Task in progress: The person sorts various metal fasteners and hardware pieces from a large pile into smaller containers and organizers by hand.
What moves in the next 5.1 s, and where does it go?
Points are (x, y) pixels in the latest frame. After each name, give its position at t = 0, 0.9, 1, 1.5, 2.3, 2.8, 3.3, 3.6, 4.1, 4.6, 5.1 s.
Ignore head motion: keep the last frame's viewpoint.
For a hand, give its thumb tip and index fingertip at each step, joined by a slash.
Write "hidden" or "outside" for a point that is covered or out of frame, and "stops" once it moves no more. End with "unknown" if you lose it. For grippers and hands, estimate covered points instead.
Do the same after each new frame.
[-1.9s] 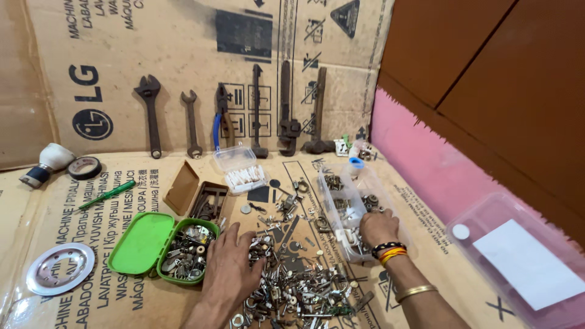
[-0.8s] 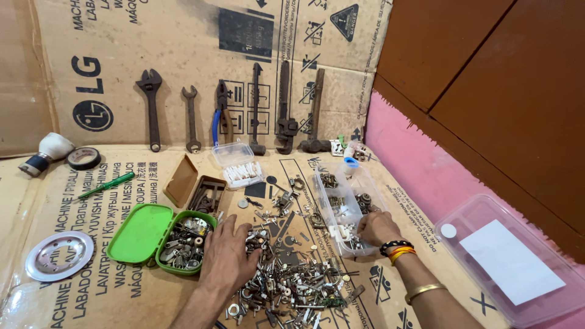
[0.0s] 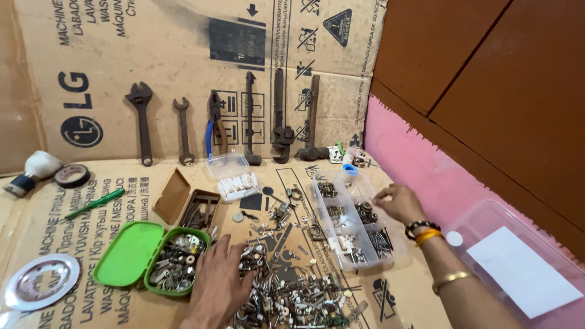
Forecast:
thin metal screw: hidden hidden hidden hidden hidden (289, 256) (304, 244) (328, 229) (385, 225) hidden hidden
right hand: (376, 202)/(378, 198) (347, 207)/(345, 203) (314, 241)/(312, 237) (297, 261)/(295, 253) (294, 259)/(293, 256) (297, 259)/(295, 260) (310, 239)/(307, 241) (336, 223)/(333, 227) (390, 218)/(388, 224) (398, 223)/(400, 223) (298, 261)/(296, 255)

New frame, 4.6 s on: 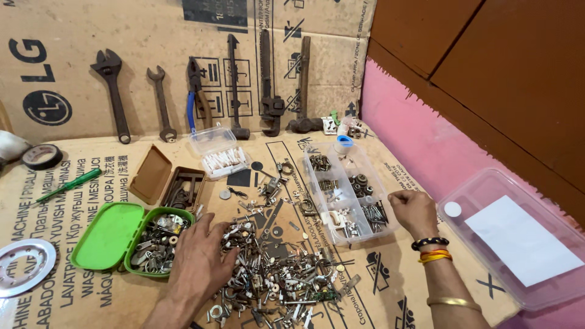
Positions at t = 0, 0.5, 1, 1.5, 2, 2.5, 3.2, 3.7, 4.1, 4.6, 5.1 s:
flat grey washer: (277, 231) (282, 230) (280, 230) (256, 200) (200, 208) hidden hidden hidden hidden hidden hidden
small metal fastener: hidden hidden hidden hidden hidden (271, 232) (275, 232) (355, 160) hidden hidden hidden
left hand: (234, 251)/(225, 218) (236, 249)/(225, 220) (240, 248)/(229, 223) (246, 255)/(232, 230) (237, 257)/(232, 234) (218, 246)/(221, 230) (229, 256)/(220, 228) (234, 256)/(226, 227) stops
right hand: (391, 196)/(393, 196) (287, 238)/(285, 232) (276, 232)/(274, 230) (254, 202)/(256, 197) (203, 205)/(204, 202) (275, 228)/(274, 223) (277, 237)/(278, 232) (359, 159)/(362, 157) (357, 154)/(354, 151) (314, 218)/(311, 213) (308, 225)/(294, 221)

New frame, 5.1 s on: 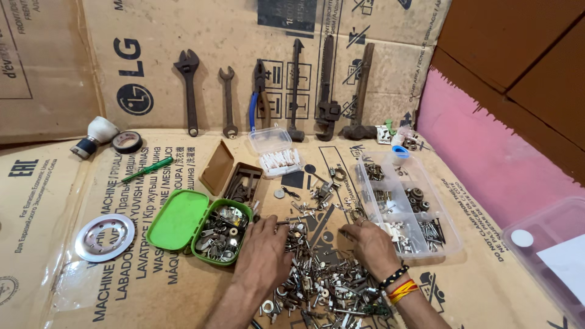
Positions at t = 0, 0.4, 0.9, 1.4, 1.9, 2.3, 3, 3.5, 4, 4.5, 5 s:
small flat metal tab: (342, 231) (345, 235) (343, 228) (238, 218) hidden hidden hidden hidden hidden hidden hidden
left hand: (286, 255)/(283, 224) (289, 256)/(284, 226) (294, 257)/(289, 233) (292, 260)/(291, 237) (288, 256)/(289, 232) (282, 255)/(285, 229) (289, 259)/(285, 225) (277, 261)/(276, 227) (259, 261)/(260, 232) (274, 258)/(275, 226) (296, 251)/(291, 214)
right hand: (357, 233)/(343, 227) (359, 237)/(348, 231) (344, 229)/(348, 225) (240, 221)/(244, 219) (347, 207)/(342, 201) (332, 218)/(331, 217) (427, 203)/(425, 198) (425, 203)/(423, 200) (416, 206)/(414, 200) (408, 198)/(408, 195) (387, 200)/(385, 200)

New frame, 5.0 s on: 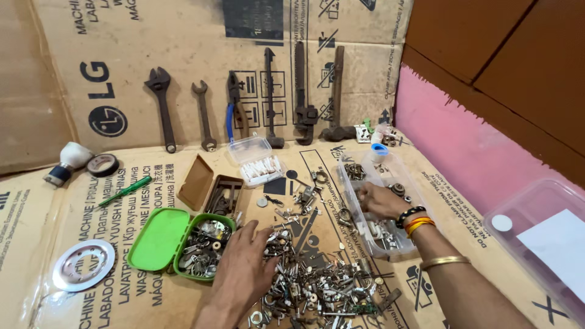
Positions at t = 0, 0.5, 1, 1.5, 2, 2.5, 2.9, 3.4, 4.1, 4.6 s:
metal ring clamp: (345, 218) (345, 218) (345, 218) (348, 218) (316, 226) stops
left hand: (275, 260)/(268, 223) (274, 259)/(268, 223) (272, 258)/(266, 225) (272, 259)/(265, 227) (272, 257)/(265, 226) (273, 256)/(265, 224) (282, 262)/(273, 236) (299, 274)/(287, 241) (284, 274)/(277, 243) (283, 269)/(278, 242)
right hand: (368, 199)/(366, 199) (366, 202)/(364, 200) (373, 196)/(365, 194) (347, 241)/(341, 223) (346, 231)/(338, 213) (335, 242)/(329, 234) (329, 232)/(327, 223) (224, 241)/(221, 231) (346, 202)/(343, 195) (339, 210)/(338, 213)

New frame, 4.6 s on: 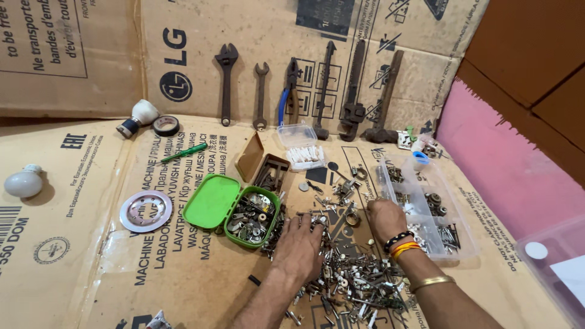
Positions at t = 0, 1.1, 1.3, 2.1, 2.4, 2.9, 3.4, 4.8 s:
right hand: (374, 210)/(372, 213) (354, 196)/(350, 192) (372, 206)/(366, 200) (431, 236)/(435, 230) (410, 235)/(411, 230) (390, 220)/(388, 216) (352, 209)/(352, 201) (410, 229)/(406, 221)

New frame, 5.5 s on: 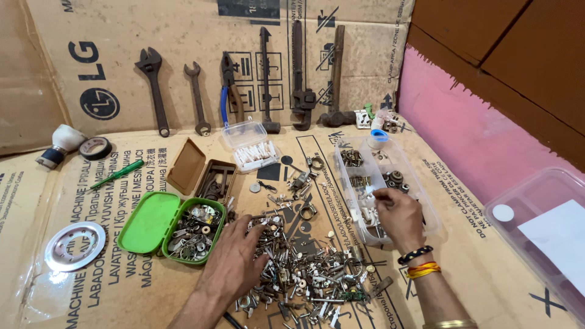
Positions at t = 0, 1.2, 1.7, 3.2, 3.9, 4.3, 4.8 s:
right hand: (377, 200)/(376, 192) (314, 251)/(318, 234) (325, 199)/(324, 202) (392, 207)/(391, 201) (367, 201)/(369, 195) (323, 210)/(322, 204) (311, 202)/(314, 204)

